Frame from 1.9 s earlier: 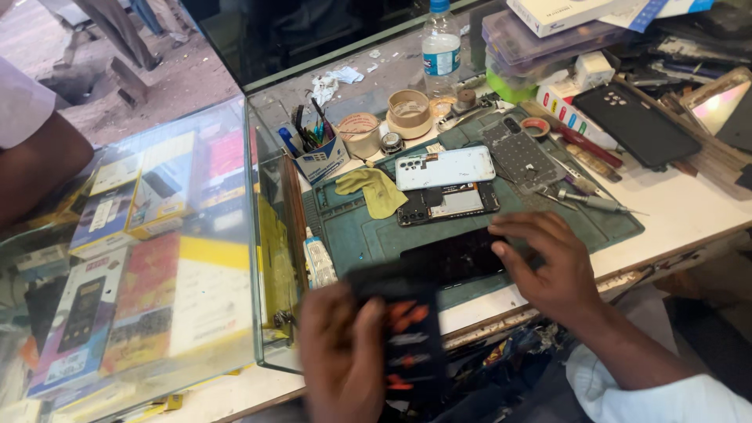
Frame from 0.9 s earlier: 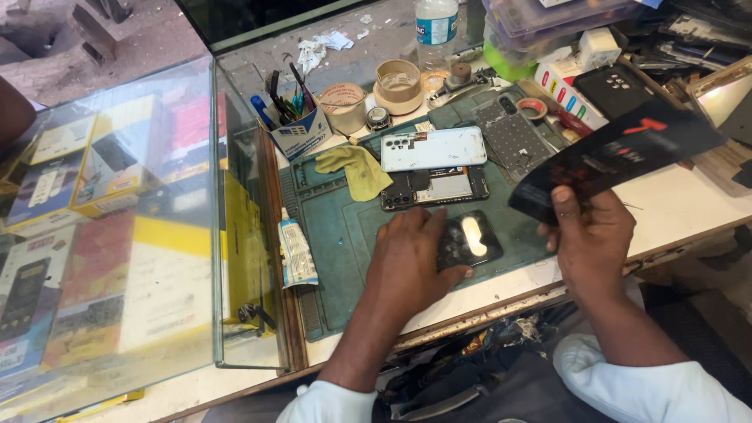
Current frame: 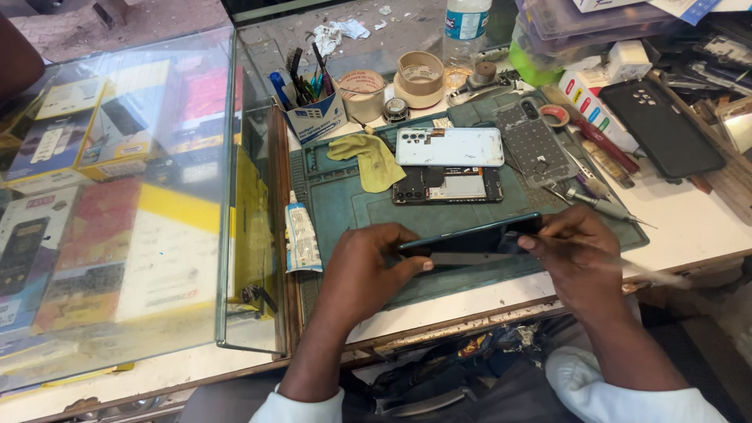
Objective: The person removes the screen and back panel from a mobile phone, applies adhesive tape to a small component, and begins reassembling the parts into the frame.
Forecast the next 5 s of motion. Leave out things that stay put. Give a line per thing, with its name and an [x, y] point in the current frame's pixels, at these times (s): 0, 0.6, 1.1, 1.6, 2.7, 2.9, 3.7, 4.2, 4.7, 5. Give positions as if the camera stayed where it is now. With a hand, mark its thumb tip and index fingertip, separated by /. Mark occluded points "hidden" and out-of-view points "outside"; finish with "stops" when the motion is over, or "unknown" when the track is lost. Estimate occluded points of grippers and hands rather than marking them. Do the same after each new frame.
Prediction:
black plastic sheet with orange print: [599, 261] [631, 263] [612, 270] [557, 297] [581, 312] [559, 324] [560, 342] [579, 330] [567, 332] [547, 337]
smartphone with black screen and battery: [470, 239] [449, 241] [448, 248] [452, 241] [444, 253] [432, 250] [435, 248] [438, 248] stops
left hand: [431, 270]/[415, 239] [412, 241]/[409, 237] [423, 251]/[418, 241] [467, 255]/[447, 233] [423, 270]/[417, 244] [424, 266]/[405, 213] [431, 255]/[415, 241] [436, 252]/[419, 237] [442, 250]/[423, 236] [445, 252]/[426, 238]
right hand: [526, 243]/[548, 233] [539, 235]/[555, 228] [518, 252]/[521, 238] [494, 265]/[491, 250] [513, 254]/[515, 239] [510, 265]/[507, 244] [519, 286]/[514, 252] [525, 279]/[517, 246] [527, 270]/[514, 243] [524, 276]/[513, 245]

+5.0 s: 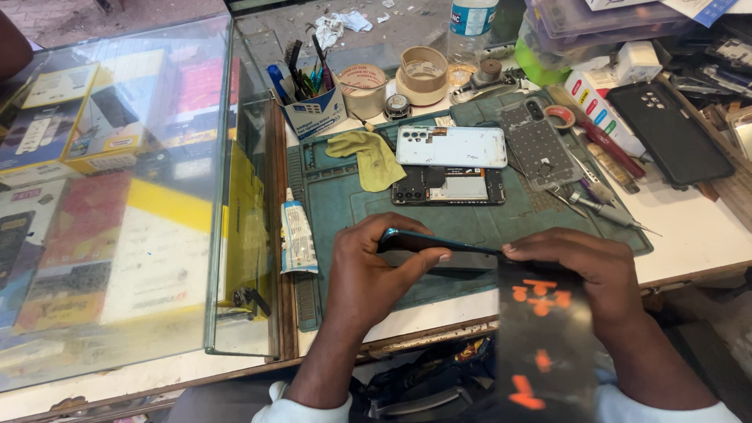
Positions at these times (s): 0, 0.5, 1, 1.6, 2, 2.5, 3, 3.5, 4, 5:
black plastic sheet with orange print: [545, 343] [479, 335] [432, 326] [371, 264] [434, 262] [509, 265] [498, 294] [539, 238] [507, 222] [506, 268]
smartphone with black screen and battery: [441, 248] [439, 245] [416, 235] [451, 242] [390, 216] [465, 200] [461, 207] [478, 199] [458, 243] [450, 242]
left hand: [444, 255]/[425, 240] [453, 258]/[431, 240] [435, 248]/[432, 224] [429, 236]/[412, 216] [419, 238]/[410, 206] [476, 204]/[470, 189] [458, 198]/[473, 186] [472, 221]/[461, 201] [458, 243]/[467, 207] [441, 261]/[427, 235]
right hand: [524, 281]/[514, 249] [487, 280]/[488, 248] [452, 259]/[455, 227] [451, 222]/[413, 197] [455, 232]/[441, 189] [504, 222]/[504, 171] [514, 223]/[484, 192] [531, 221]/[532, 168] [514, 235]/[512, 216] [511, 233]/[496, 206]

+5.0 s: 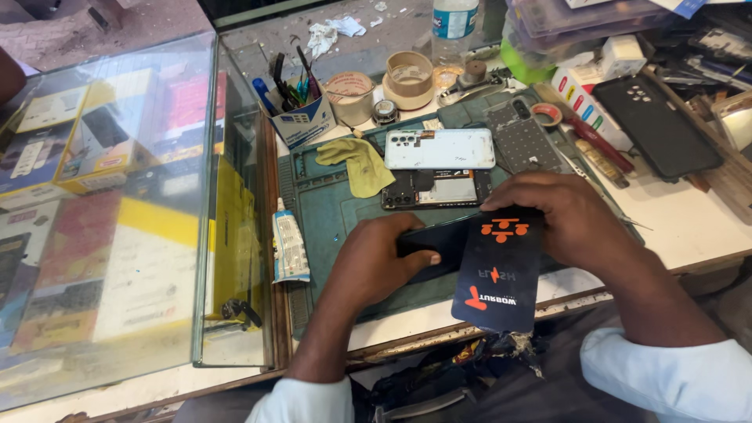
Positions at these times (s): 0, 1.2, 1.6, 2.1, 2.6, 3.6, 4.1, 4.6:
black plastic sheet with orange print: [501, 268] [438, 305] [443, 297] [429, 311] [445, 317] [403, 297] [473, 254] [663, 56]
smartphone with black screen and battery: [444, 243] [419, 249] [419, 252] [417, 255] [419, 254] [459, 264] [417, 259] [471, 250]
left hand: [436, 263]/[421, 238] [436, 263]/[433, 241] [438, 267]/[434, 245] [439, 271]/[428, 250] [425, 274]/[433, 245] [418, 253]/[428, 244] [445, 296]/[429, 232] [451, 303]/[431, 230]
right hand: [504, 232]/[487, 206] [468, 250]/[444, 232] [477, 250]/[444, 231] [464, 258]/[432, 237] [461, 268]/[437, 240] [448, 246]/[421, 236] [463, 229]/[450, 203] [689, 95]/[696, 83]

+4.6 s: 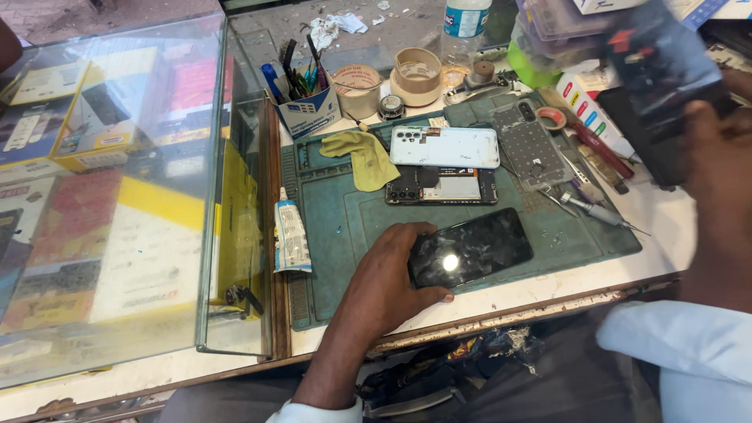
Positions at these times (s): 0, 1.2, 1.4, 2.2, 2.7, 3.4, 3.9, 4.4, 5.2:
black plastic sheet with orange print: [664, 68] [670, 112] stops
smartphone with black screen and battery: [470, 249] [481, 247] [487, 248] [487, 244] [485, 244] [483, 251] [469, 249] [464, 249] [461, 234]
dark phone housing frame: hidden hidden hidden hidden hidden hidden hidden [465, 274] [458, 260]
left hand: [448, 301]/[431, 228] [467, 298]/[444, 222] [483, 296]/[462, 222] [480, 280]/[464, 218] [478, 286]/[462, 220] [471, 294]/[455, 201] [423, 290]/[415, 225] [425, 286]/[419, 225] [426, 250]/[421, 210]
right hand: [685, 108]/[692, 97] [519, 272]/[488, 205] [518, 269]/[488, 199] [515, 270]/[490, 194] [510, 277]/[490, 195] [503, 280]/[475, 216] [506, 278]/[480, 210] [506, 275]/[482, 216] [505, 241]/[481, 218]

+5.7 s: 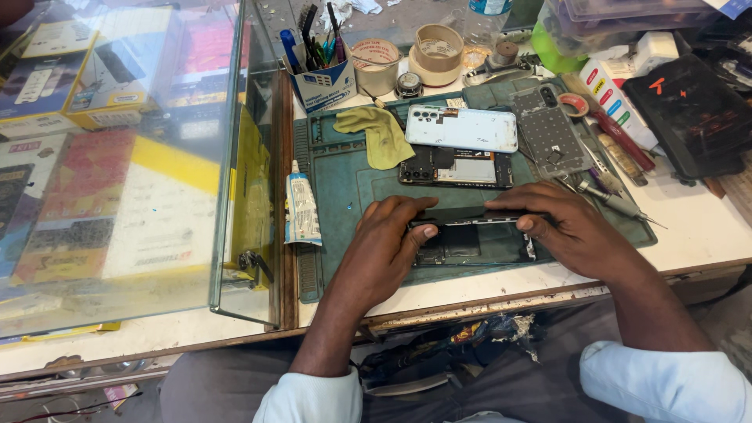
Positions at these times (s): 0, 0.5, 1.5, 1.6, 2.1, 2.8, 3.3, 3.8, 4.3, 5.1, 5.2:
smartphone with black screen and battery: [472, 217] [472, 214] [490, 186] [489, 184] [488, 193] [476, 201] [471, 206] [464, 210] [446, 191] [360, 214] [361, 214]
left hand: [434, 227]/[433, 199] [431, 222]/[430, 198] [435, 245]/[415, 178] [434, 241]/[413, 181] [433, 225]/[415, 211] [413, 206]/[409, 218] [406, 201]/[400, 214] [399, 199]/[397, 208] [333, 183]/[345, 157] [337, 186]/[351, 180] [345, 185]/[357, 182]
right hand: [516, 224]/[493, 204] [512, 220]/[492, 199] [554, 175]/[527, 198] [552, 173]/[526, 198] [558, 163]/[527, 198] [546, 176]/[509, 187] [519, 209]/[506, 191] [509, 226]/[495, 209] [479, 223]/[476, 183] [368, 266]/[364, 200] [368, 266]/[363, 204]

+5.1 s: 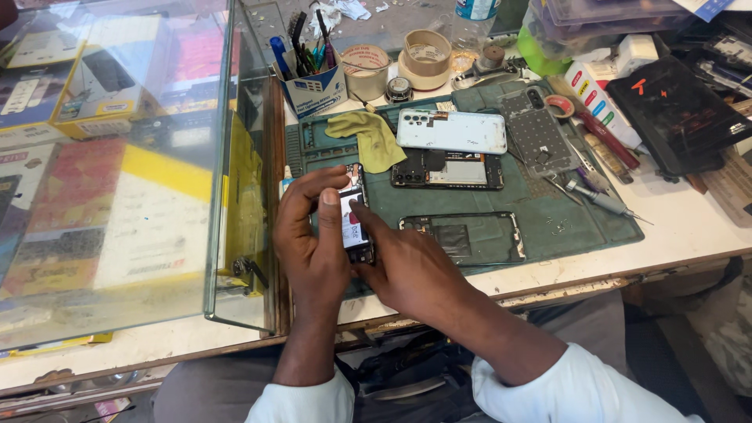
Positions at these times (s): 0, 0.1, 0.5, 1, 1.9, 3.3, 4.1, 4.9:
dark phone housing frame: [462, 239] [462, 239] [458, 240] [453, 240] [459, 229] [459, 228] [459, 220] [459, 219]
left hand: [330, 190]/[344, 184] [338, 189]/[350, 186] [407, 222]/[404, 214] [430, 270]/[431, 263] [435, 254]/[430, 250] [442, 251]/[436, 247] [439, 258]/[438, 258] [436, 257]/[431, 245]
right hand: [362, 270]/[357, 204] [363, 269]/[356, 207] [478, 242]/[466, 228] [470, 262]/[460, 254] [477, 249]/[477, 238] [470, 258]/[469, 244] [473, 249]/[468, 238] [471, 249]/[472, 240]

